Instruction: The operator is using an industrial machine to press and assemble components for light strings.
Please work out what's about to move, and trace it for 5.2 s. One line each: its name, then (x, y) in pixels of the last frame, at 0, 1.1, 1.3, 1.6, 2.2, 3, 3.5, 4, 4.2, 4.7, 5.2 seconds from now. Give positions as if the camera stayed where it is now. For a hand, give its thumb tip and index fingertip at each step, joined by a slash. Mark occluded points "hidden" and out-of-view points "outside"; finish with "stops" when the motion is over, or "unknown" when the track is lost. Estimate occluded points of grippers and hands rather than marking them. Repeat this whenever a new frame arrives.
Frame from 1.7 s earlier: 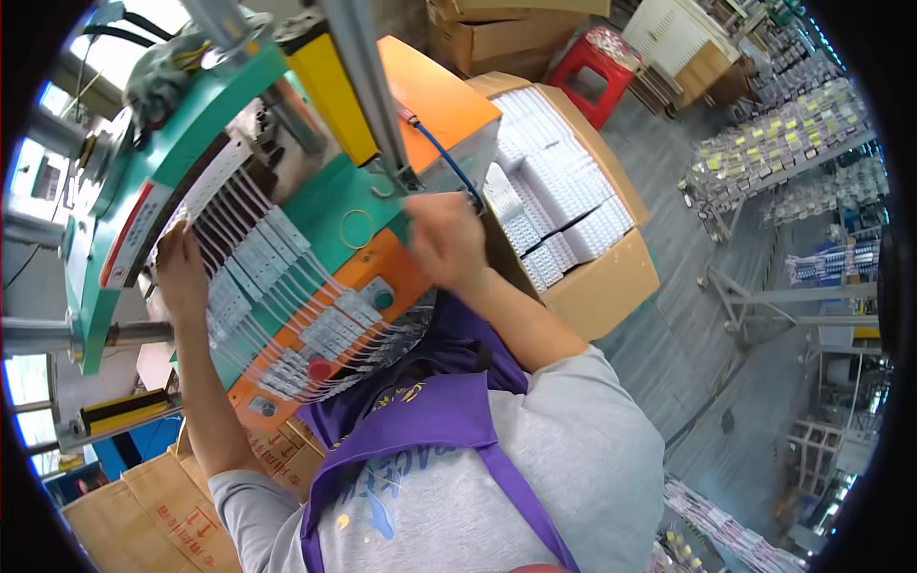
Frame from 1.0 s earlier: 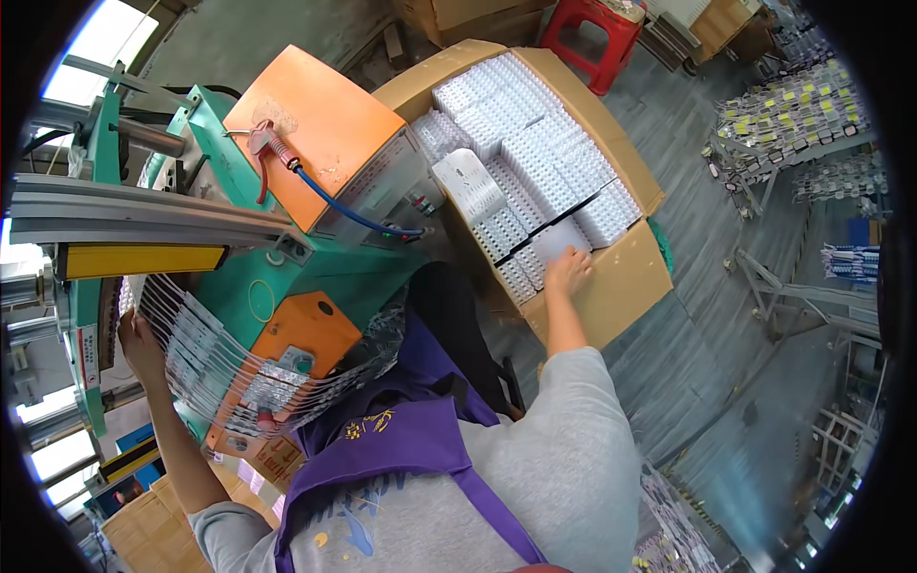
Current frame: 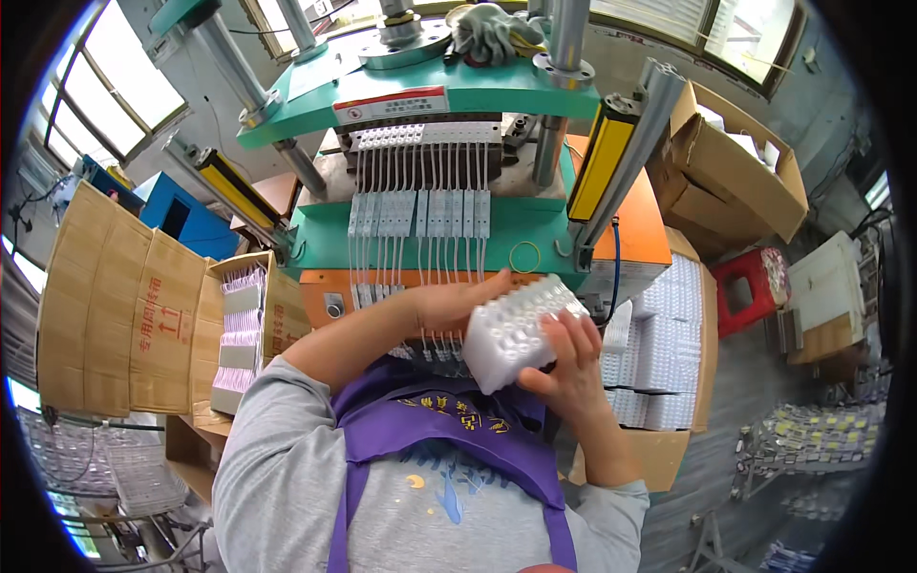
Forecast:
stack of clear plastic lens covers: (519, 329) (376, 213) (427, 214) (512, 261) (530, 250) (534, 232) (542, 237) (537, 224) (517, 192) (520, 210) (520, 210)
bunch of white LED module strings: (418, 236) (418, 236) (418, 236) (418, 236) (418, 236) (418, 236) (418, 236) (418, 236) (418, 236) (437, 243) (436, 246)
left hand: (505, 271)/(532, 303) (501, 254)/(403, 182) (523, 264)/(442, 181) (540, 266)/(514, 210) (535, 232)/(550, 223) (508, 189)/(509, 199) (503, 190)/(505, 208) (520, 197)/(529, 216) (494, 218)/(519, 231) (407, 151)/(407, 134) (409, 152)/(411, 140)
right hand: (524, 370)/(520, 356) (518, 257)/(529, 249) (541, 269)/(551, 260) (620, 274)/(626, 274) (665, 235)/(669, 241) (711, 508)/(708, 513) (696, 488)/(699, 484) (601, 296)/(612, 282) (511, 203)/(530, 185) (437, 177)/(445, 152) (464, 155)/(458, 140)

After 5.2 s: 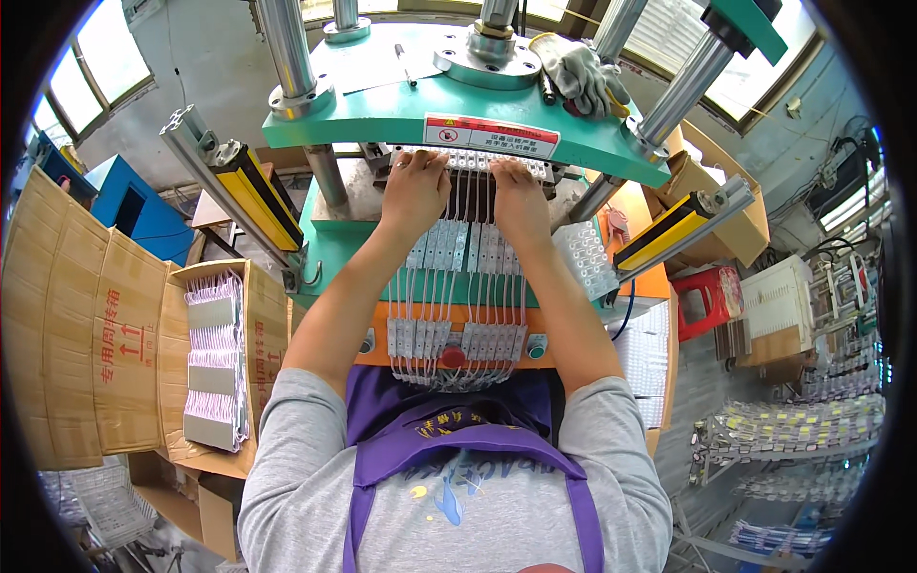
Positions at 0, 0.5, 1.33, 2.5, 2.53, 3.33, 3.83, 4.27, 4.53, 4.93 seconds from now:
left hand: (446, 172)/(447, 158) (432, 228)/(435, 198) (363, 346)/(373, 292) (426, 214)/(437, 217) (430, 207)/(442, 209) (410, 263)/(416, 260) (412, 160)/(416, 150) (421, 169)/(427, 158) (422, 168)/(428, 158) (423, 177)/(420, 161)
right hand: (504, 183)/(497, 166) (509, 183)/(497, 162) (540, 352)/(539, 321) (507, 230)/(508, 236) (511, 224)/(511, 229) (510, 292)/(518, 281) (513, 181)/(519, 174) (521, 184)/(529, 164) (518, 188)/(521, 169) (520, 196)/(523, 171)

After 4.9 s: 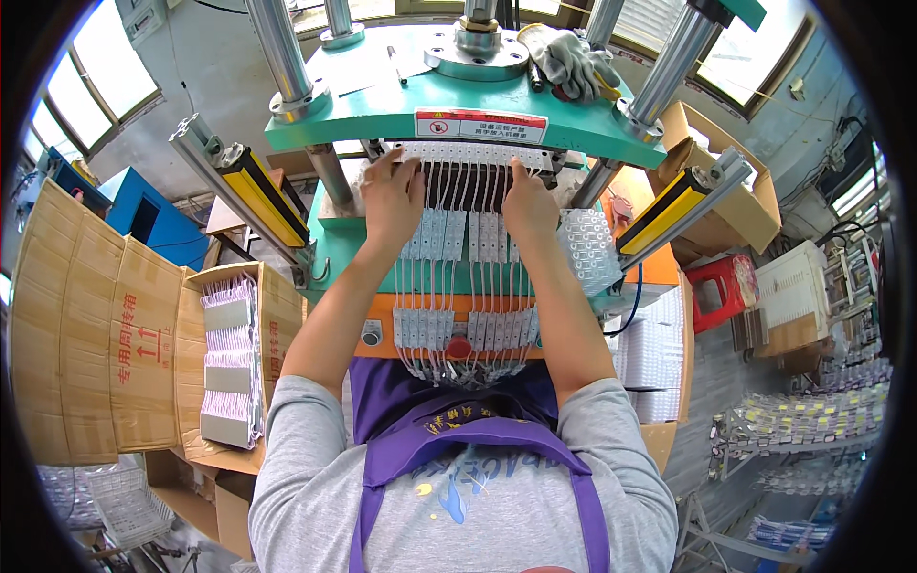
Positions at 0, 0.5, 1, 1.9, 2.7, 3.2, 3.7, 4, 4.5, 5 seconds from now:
clear plastic lens cover strip: hidden hidden (541, 222) (446, 152) (464, 156) (468, 157) (468, 157) hidden hidden hidden
left hand: (422, 174)/(418, 158) (460, 189)/(444, 159) (514, 202)/(520, 193) (411, 151)/(412, 151) (447, 174)/(447, 155) (406, 287)/(397, 241) (373, 339)/(380, 273) (414, 279)/(397, 248) (404, 182)/(416, 186) (449, 199)/(466, 188)
right hand: (519, 188)/(520, 164) (567, 220)/(576, 198) (566, 224)/(588, 199) (485, 186)/(488, 166) (501, 172)/(491, 155) (520, 291)/(519, 256) (548, 336)/(545, 290) (519, 305)/(526, 279) (511, 207)/(515, 196) (520, 197)/(514, 200)

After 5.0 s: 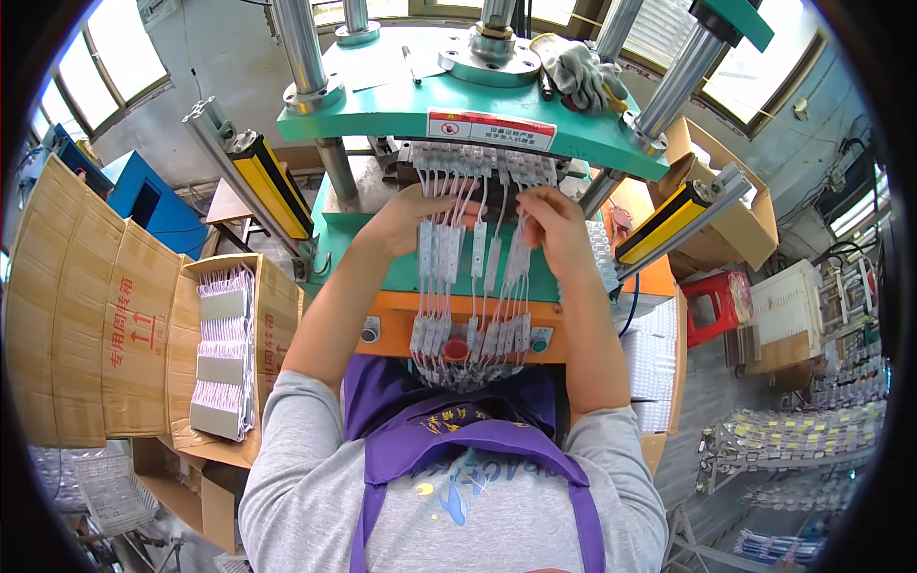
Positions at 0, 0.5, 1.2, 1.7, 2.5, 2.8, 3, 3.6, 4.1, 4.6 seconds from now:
stack of clear plastic lens covers: (600, 258) (600, 258) (600, 258) (600, 258) (600, 258) (572, 260) (568, 259) (567, 260) (586, 261) (586, 261)
clear plastic lens cover strip: hidden hidden hidden hidden (535, 216) (437, 158) (439, 157) (445, 156) (465, 158) (471, 154)
left hand: (455, 200)/(472, 190) (402, 241)/(390, 228) (417, 145)/(414, 148) (423, 153)/(404, 151) (538, 217)/(536, 199) (434, 172)/(422, 149) (447, 164)/(430, 140) (426, 154)/(423, 149) (447, 173)/(447, 155) (450, 197)/(445, 168)
right hand: (525, 202)/(519, 205) (526, 251)/(536, 248) (529, 170)/(528, 160) (532, 174)/(528, 167) (539, 228)/(557, 194) (570, 235)/(584, 227) (577, 236)/(583, 224) (574, 232)/(582, 218) (502, 173)/(497, 161) (505, 195)/(502, 171)

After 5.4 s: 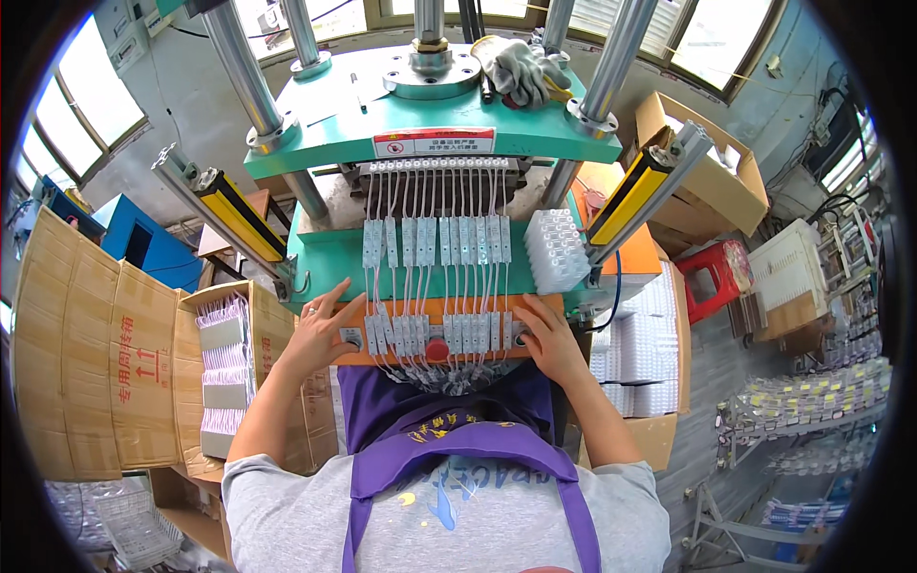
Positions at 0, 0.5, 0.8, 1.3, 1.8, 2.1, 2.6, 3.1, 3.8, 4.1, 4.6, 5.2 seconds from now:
red air blow gun with blue hose: (593, 202) (651, 248) (693, 287) (492, 228) (463, 218) (469, 212) (439, 222) (504, 235) (519, 235) (517, 212) (674, 268) (634, 246)
left hand: (353, 355)/(364, 298) (410, 307)/(386, 266) (361, 232)/(351, 222) (392, 235)/(401, 227) (390, 216)/(401, 201) (374, 232)/(385, 225) (388, 194)/(391, 197) (386, 214)/(391, 196) (377, 190)/(385, 188) (383, 174)/(400, 174) (385, 182)/(392, 181) (393, 173)/(376, 160)
right hand: (531, 334)/(524, 309) (617, 232)/(626, 228) (661, 322)/(663, 282) (491, 237)/(488, 243) (460, 234)/(463, 237) (465, 230)/(468, 233) (437, 245)/(442, 243) (497, 247)/(498, 250) (506, 251)/(508, 250) (510, 227)/(505, 235) (663, 275)/(671, 269) (489, 188)/(498, 174)

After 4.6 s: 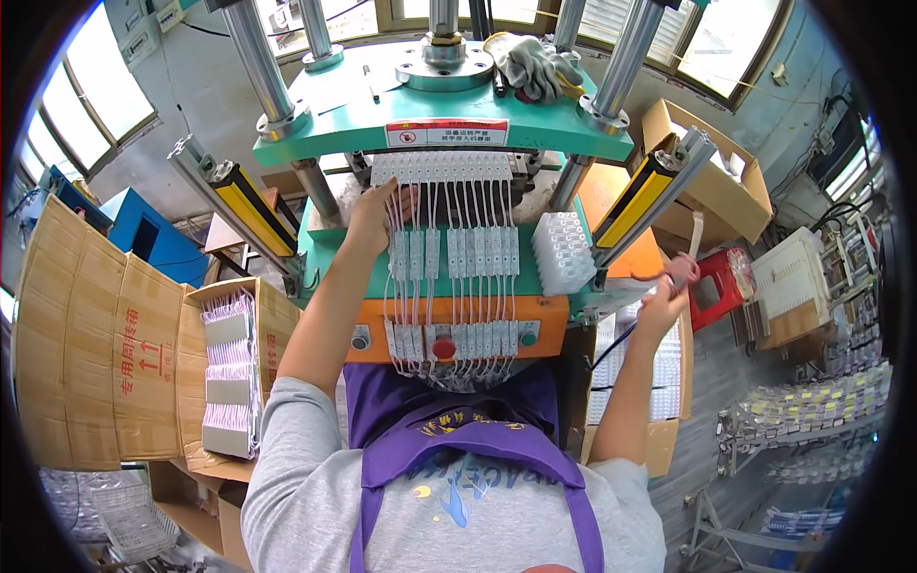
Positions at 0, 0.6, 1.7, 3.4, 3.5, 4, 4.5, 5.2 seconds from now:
red air blow gun with blue hose: (679, 274) (640, 250) stops
left hand: (398, 181)/(405, 181) (405, 172)/(389, 159) (456, 183)/(432, 159) (421, 177)/(416, 162) (434, 186)/(429, 164) (441, 185)/(437, 164) (455, 180)/(455, 161) (401, 289)/(394, 249)
right hand: (668, 280)/(676, 275) (500, 190)/(509, 177) (548, 224)/(559, 208) (476, 174)/(469, 166) (477, 176)/(470, 167) (485, 173)/(477, 169) (489, 175)/(480, 166) (501, 286)/(494, 255)

